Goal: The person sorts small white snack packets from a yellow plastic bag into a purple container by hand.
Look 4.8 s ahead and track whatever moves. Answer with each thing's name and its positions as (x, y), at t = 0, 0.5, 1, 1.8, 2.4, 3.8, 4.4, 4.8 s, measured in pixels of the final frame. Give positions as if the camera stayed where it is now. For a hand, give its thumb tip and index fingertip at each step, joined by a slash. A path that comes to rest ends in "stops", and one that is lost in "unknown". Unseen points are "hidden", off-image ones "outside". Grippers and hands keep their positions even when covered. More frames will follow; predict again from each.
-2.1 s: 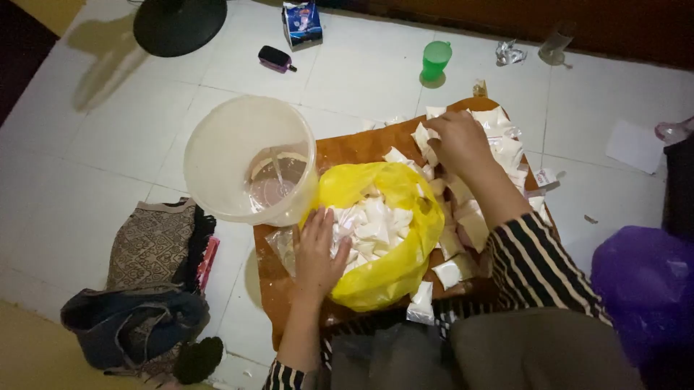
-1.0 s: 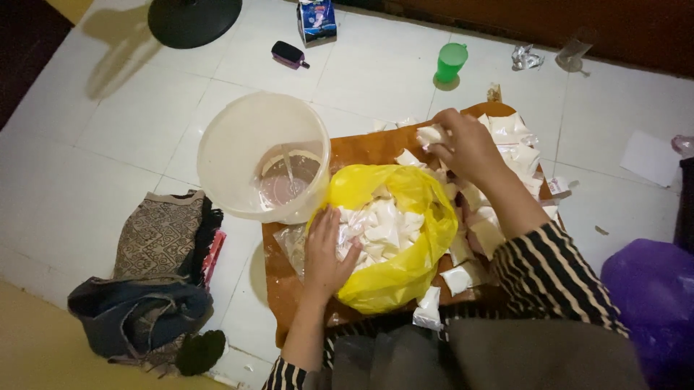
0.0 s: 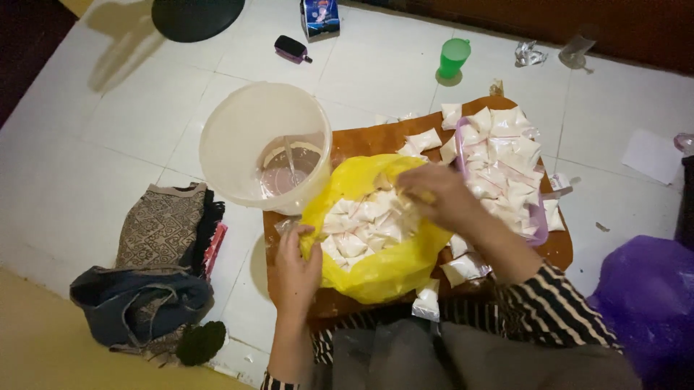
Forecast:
small white packet: (424, 141) (424, 141) (410, 147) (390, 202) hidden hidden hidden hidden
small white packet: (451, 116) (451, 116) (451, 116) (451, 116) (451, 116) (438, 135) (404, 206) hidden
left hand: (314, 246)/(310, 229) (291, 224)/(277, 197) (278, 200)/(279, 191) (267, 204)/(273, 198) stops
right hand: (405, 194)/(400, 190) (452, 149)/(448, 144) (416, 152)/(410, 139) (402, 211)/(395, 198) (450, 160)/(439, 147) (446, 132)/(443, 128) (386, 219)/(390, 211) (479, 160)/(480, 144)

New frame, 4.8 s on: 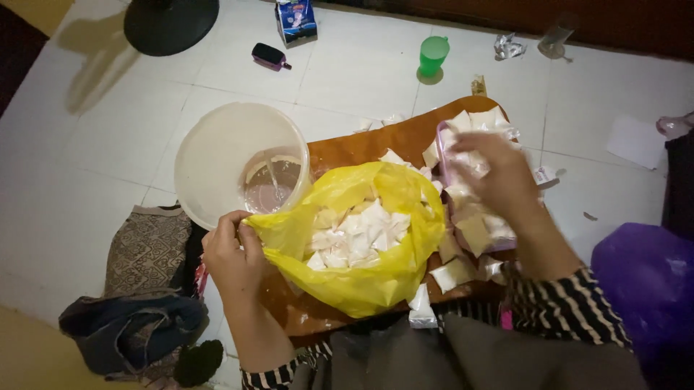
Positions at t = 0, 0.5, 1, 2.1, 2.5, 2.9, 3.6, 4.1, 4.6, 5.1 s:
small white packet: hidden hidden hidden hidden (495, 144) (430, 179) hidden hidden hidden hidden
small white packet: hidden hidden hidden hidden hidden hidden hidden hidden (495, 170) (352, 224)
right hand: (454, 166)/(455, 150) (487, 187)/(491, 166) (503, 177)/(503, 171) (488, 154)/(490, 136) (487, 142)/(487, 140) (451, 168)/(449, 165) (440, 192)/(429, 177) (480, 178)/(477, 158) (483, 163)/(485, 159) (400, 227)/(381, 222)

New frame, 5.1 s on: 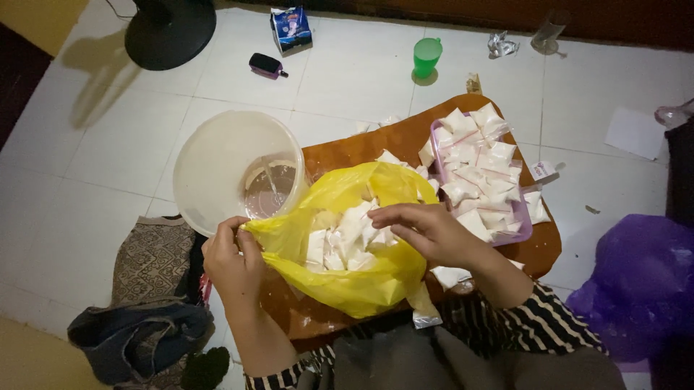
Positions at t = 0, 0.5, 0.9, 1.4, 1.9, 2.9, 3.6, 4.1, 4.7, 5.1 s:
small white packet: (493, 128) (497, 131) (486, 126) (416, 184) hidden hidden hidden hidden hidden hidden
small white packet: hidden (456, 125) (456, 125) (456, 125) (456, 125) (432, 149) hidden hidden hidden hidden
small white packet: hidden hidden hidden hidden hidden hidden hidden (455, 153) (395, 201) hidden
right hand: (395, 226)/(376, 221) (497, 138)/(499, 123) (480, 138)/(486, 125) (429, 187)/(427, 170) (475, 157)/(470, 138) (444, 154)/(444, 144) (477, 163)/(469, 139) (450, 155)/(448, 144) (408, 197)/(404, 192) (450, 160)/(445, 145)

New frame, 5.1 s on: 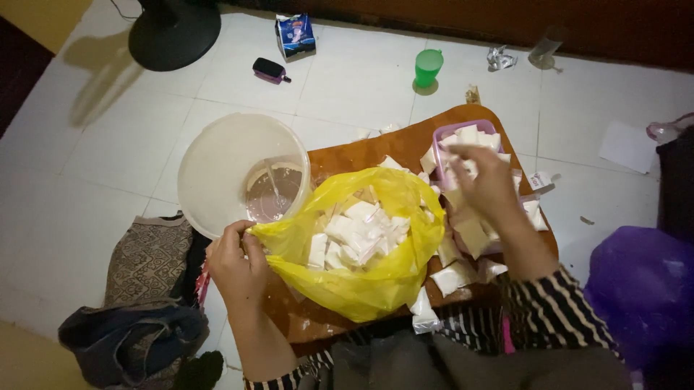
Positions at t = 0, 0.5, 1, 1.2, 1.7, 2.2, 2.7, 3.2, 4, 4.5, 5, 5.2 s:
small white packet: hidden (468, 136) (466, 137) (464, 139) (429, 152) hidden hidden hidden hidden hidden hidden hidden
small white packet: hidden hidden hidden hidden hidden hidden (463, 177) (412, 222) hidden hidden hidden hidden
small white packet: hidden hidden hidden hidden hidden (458, 198) (458, 198) (458, 198) (458, 198) (456, 199) (403, 209) hidden
right hand: (454, 164)/(449, 149) (471, 150)/(465, 143) (477, 143)/(473, 135) (456, 149)/(465, 133) (450, 161)/(445, 148) (477, 184)/(472, 163) (478, 182)/(472, 170) (425, 209)/(419, 203) (467, 181)/(457, 164) (468, 209)/(458, 192) (420, 215)/(399, 197) (410, 204)/(397, 185)

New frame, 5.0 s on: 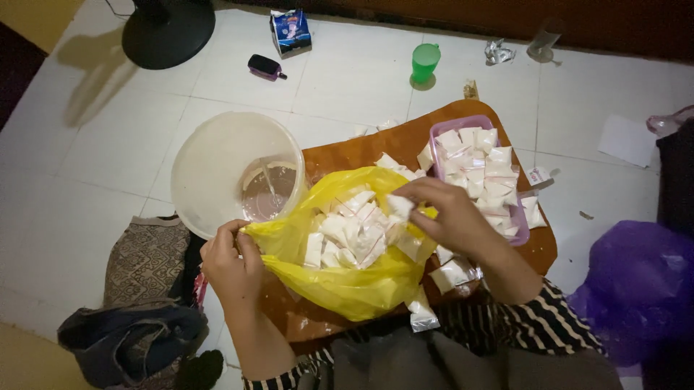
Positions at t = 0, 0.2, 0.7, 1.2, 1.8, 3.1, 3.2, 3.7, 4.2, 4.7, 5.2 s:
small white packet: hidden hidden hidden hidden hidden hidden hidden (450, 179) (455, 177) (376, 221) hidden
right hand: (416, 213)/(396, 195) (406, 202)/(392, 183) (474, 196)/(485, 156) (465, 196)/(461, 166) (471, 182)/(466, 160) (420, 188)/(410, 164) (448, 172)/(445, 149) (449, 192)/(444, 170) (458, 190)/(454, 177) (394, 228)/(384, 214) (478, 165)/(477, 140)

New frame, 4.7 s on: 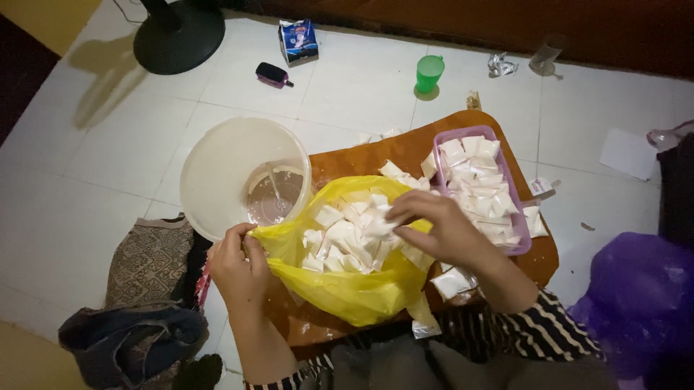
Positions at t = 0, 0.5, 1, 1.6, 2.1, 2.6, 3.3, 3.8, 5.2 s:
yellow plastic bag: (356, 250) (357, 249) (357, 253) (356, 258) (357, 255) (361, 254) (364, 254) (356, 252) (370, 253)
small white packet: hidden hidden (460, 174) (434, 167) hidden hidden hidden hidden hidden
small white packet: hidden hidden hidden hidden hidden (490, 217) (477, 203) hidden hidden
left hand: (247, 236)/(253, 230) (246, 236)/(253, 231) (250, 235)/(257, 227) (321, 265)/(321, 247) (331, 245)/(327, 225) (336, 247)/(330, 229) (329, 241)/(330, 234) (371, 268)/(332, 212) (431, 192)/(435, 172)
right hand: (398, 232)/(388, 218) (481, 171)/(480, 147) (464, 184)/(467, 165) (446, 189)/(441, 182) (419, 222)/(399, 203) (494, 234)/(488, 207) (496, 206)/(493, 195) (402, 214)/(387, 200) (474, 252)/(471, 233)

